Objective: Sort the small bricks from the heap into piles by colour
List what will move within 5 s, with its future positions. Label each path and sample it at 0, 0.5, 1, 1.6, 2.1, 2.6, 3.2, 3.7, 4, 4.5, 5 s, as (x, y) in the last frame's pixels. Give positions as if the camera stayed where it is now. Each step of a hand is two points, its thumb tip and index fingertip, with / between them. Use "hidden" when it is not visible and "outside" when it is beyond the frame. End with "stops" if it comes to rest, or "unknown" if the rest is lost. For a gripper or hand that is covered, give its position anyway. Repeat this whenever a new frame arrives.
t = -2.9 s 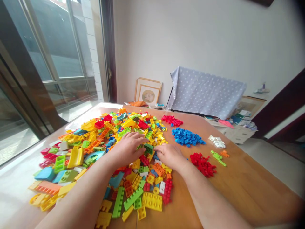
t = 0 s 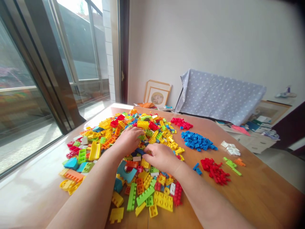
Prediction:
small blue brick: (141, 152) hidden hidden (183, 135) hidden hidden hidden hidden hidden hidden hidden
left hand: (139, 139)/(146, 135) (136, 134)/(142, 131) (137, 136)/(143, 134) (138, 134)/(141, 131) (155, 154)/(155, 141) (154, 156)/(155, 142) (153, 151)/(153, 140) (150, 148)/(151, 140) (157, 149)/(155, 141) (154, 150)/(155, 143) (152, 148)/(156, 142)
right hand: (145, 156)/(145, 154) (137, 155)/(135, 157) (136, 160)/(136, 160) (183, 136)/(183, 135) (194, 136)/(194, 134) (167, 178)/(165, 175) (161, 169)/(162, 166) (171, 157)/(169, 157) (158, 170)/(156, 169) (176, 168)/(171, 167) (174, 176)/(168, 173)

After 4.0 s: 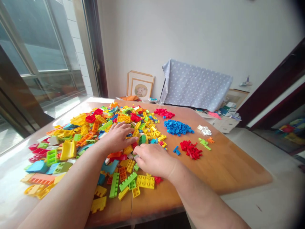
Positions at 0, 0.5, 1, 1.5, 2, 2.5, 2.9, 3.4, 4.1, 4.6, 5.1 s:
left hand: (138, 139)/(137, 132) (136, 141)/(137, 134) (134, 139)/(137, 133) (136, 141)/(142, 135) (138, 143)/(143, 137) (141, 138)/(144, 136) (146, 135)/(147, 136) (139, 133)/(141, 132) (138, 129)/(139, 128) (141, 133)/(142, 132) (143, 137)/(149, 132)
right hand: (139, 157)/(138, 157) (157, 153)/(152, 153) (155, 160)/(150, 159) (148, 159)/(149, 154) (150, 161)/(149, 153) (149, 152)/(149, 149) (141, 138)/(142, 135) (146, 153)/(148, 157) (141, 154)/(144, 155) (145, 143)/(145, 143) (139, 142)/(140, 134)

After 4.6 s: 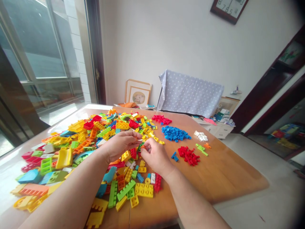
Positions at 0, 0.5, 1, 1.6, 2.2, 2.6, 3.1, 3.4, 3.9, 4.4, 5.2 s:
small orange bricks: hidden hidden hidden hidden (205, 139) (217, 149) (213, 149) (211, 151) stops
left hand: (140, 139)/(141, 138) (142, 143)/(148, 138) (142, 146)/(143, 133) (146, 144)/(143, 132) (117, 118)/(120, 115) (115, 119)/(115, 116) (116, 120)/(117, 117) (115, 120)/(116, 117) (116, 118)/(117, 117) (118, 119)/(118, 119) (115, 120)/(116, 121)
right hand: (143, 149)/(144, 149) (137, 148)/(139, 140) (136, 150)/(136, 143) (136, 148)/(136, 145) (198, 138)/(201, 138) (213, 151)/(214, 150) (209, 150)/(213, 147) (216, 151)/(217, 148) (199, 145)/(197, 143) (174, 157)/(173, 154) (158, 167)/(155, 168)

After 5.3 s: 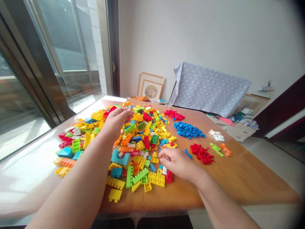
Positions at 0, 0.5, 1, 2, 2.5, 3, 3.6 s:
red rectangular brick: (146, 142) (145, 143) (152, 128) (147, 131) stops
left hand: (132, 110)/(132, 111) (135, 114)/(135, 115) (144, 144)/(148, 134) (130, 133)/(132, 134) (129, 130)/(130, 132) (140, 135)/(137, 128) (128, 132)/(131, 125)
right hand: (164, 160)/(160, 161) (142, 148)/(140, 141) (151, 131)/(151, 128) (144, 146)/(144, 148) (182, 125)/(184, 126) (178, 124)/(178, 125) (150, 134)/(150, 132)

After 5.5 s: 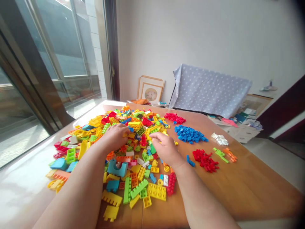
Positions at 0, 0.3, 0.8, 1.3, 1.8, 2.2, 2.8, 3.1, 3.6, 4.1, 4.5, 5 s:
right hand: (153, 140)/(147, 137) (157, 140)/(151, 137) (159, 139)/(154, 136) (154, 141)/(152, 142) (154, 140)/(151, 138) (163, 138)/(161, 139) (162, 136)/(157, 132) (171, 135)/(168, 133) (172, 138)/(169, 134) (171, 134)/(168, 131) (169, 139)/(165, 136) (161, 137)/(156, 133)

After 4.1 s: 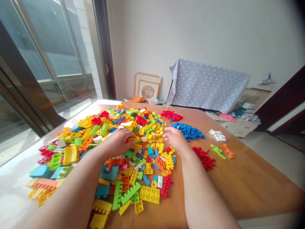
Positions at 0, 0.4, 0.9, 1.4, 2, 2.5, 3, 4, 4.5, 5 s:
light blue arch block: (109, 174) (109, 174) (109, 174) (109, 174) (109, 174) (103, 175) (97, 152) (88, 153) stops
left hand: (135, 142)/(136, 140) (135, 147)/(139, 145) (130, 142)/(135, 139) (129, 144)/(137, 140) (129, 138)/(134, 135) (80, 109)/(85, 110) (72, 109)/(78, 111) (54, 105)/(70, 106) outside/(21, 93) outside/(17, 93)
right hand: (166, 134)/(163, 130) (164, 138)/(160, 135) (155, 137)/(150, 133) (152, 140)/(147, 133) (155, 134)/(152, 132) (100, 168)/(95, 158) (112, 154)/(107, 148) (119, 132)/(114, 129) (74, 216)/(58, 181) (70, 196)/(65, 175)

